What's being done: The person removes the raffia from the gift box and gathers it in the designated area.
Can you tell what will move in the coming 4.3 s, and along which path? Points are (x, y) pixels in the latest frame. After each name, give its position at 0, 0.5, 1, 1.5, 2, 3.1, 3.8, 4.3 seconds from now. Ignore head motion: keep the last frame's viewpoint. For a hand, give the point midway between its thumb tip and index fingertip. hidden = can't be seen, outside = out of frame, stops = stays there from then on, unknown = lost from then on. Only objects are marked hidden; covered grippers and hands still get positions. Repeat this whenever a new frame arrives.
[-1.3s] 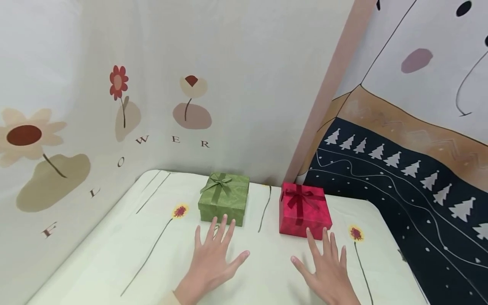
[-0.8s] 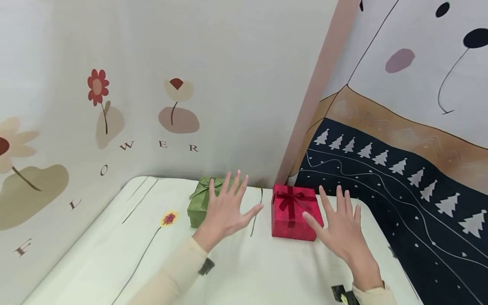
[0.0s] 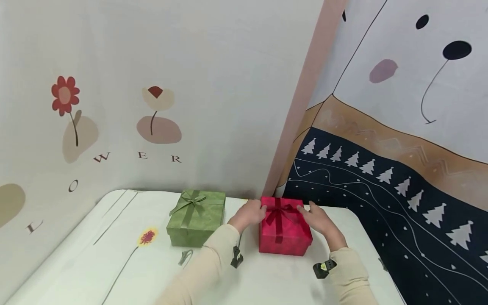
red gift box lid with bow: (284, 218) (285, 217) (285, 215) (293, 198) (298, 230) (291, 292) (290, 294) (288, 289)
left hand: (257, 211) (257, 214) (259, 210) (260, 190) (253, 232) (257, 301) outside (254, 247)
right hand: (299, 205) (297, 215) (299, 212) (312, 192) (314, 239) outside outside (320, 258)

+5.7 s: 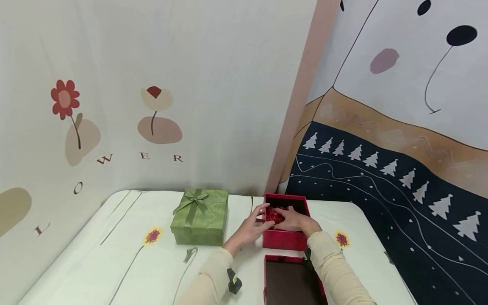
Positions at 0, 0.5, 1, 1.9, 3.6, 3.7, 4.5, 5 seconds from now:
bunch of red raffia: (275, 216) (276, 219) (281, 215) (291, 207) (332, 231) (332, 230) (340, 235) (340, 235)
left hand: (265, 214) (265, 213) (265, 212) (265, 214) (264, 214) (264, 214) (256, 193) (175, 185)

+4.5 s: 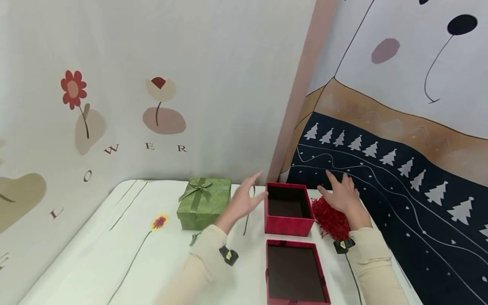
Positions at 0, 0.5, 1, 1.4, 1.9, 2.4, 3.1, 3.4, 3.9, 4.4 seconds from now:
green gift box lid with bow: (204, 197) (204, 197) (204, 197) (205, 196) (205, 195) (206, 191) (200, 203) (193, 228) (193, 272) (196, 282)
left hand: (258, 182) (181, 175) (168, 194) (176, 200) (176, 198) (175, 191) (162, 198) (159, 239) (148, 281) (150, 291)
right hand: (317, 180) (263, 167) (223, 188) (222, 192) (223, 191) (222, 185) (222, 200) (218, 238) (217, 280) (220, 287)

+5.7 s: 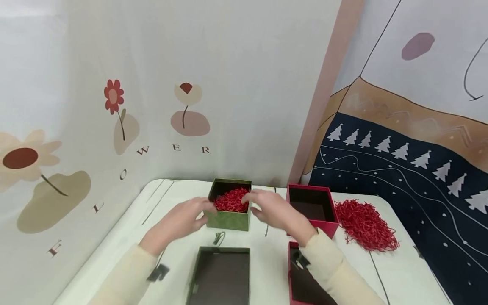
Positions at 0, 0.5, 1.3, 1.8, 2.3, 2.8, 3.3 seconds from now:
bunch of red raffia: (231, 201) (237, 201) (242, 200) (242, 203) (242, 204) (241, 203) (211, 182)
left hand: (203, 220) (220, 196) (239, 204) (236, 206) (236, 208) (235, 207) (205, 180)
right hand: (240, 211) (240, 201) stops

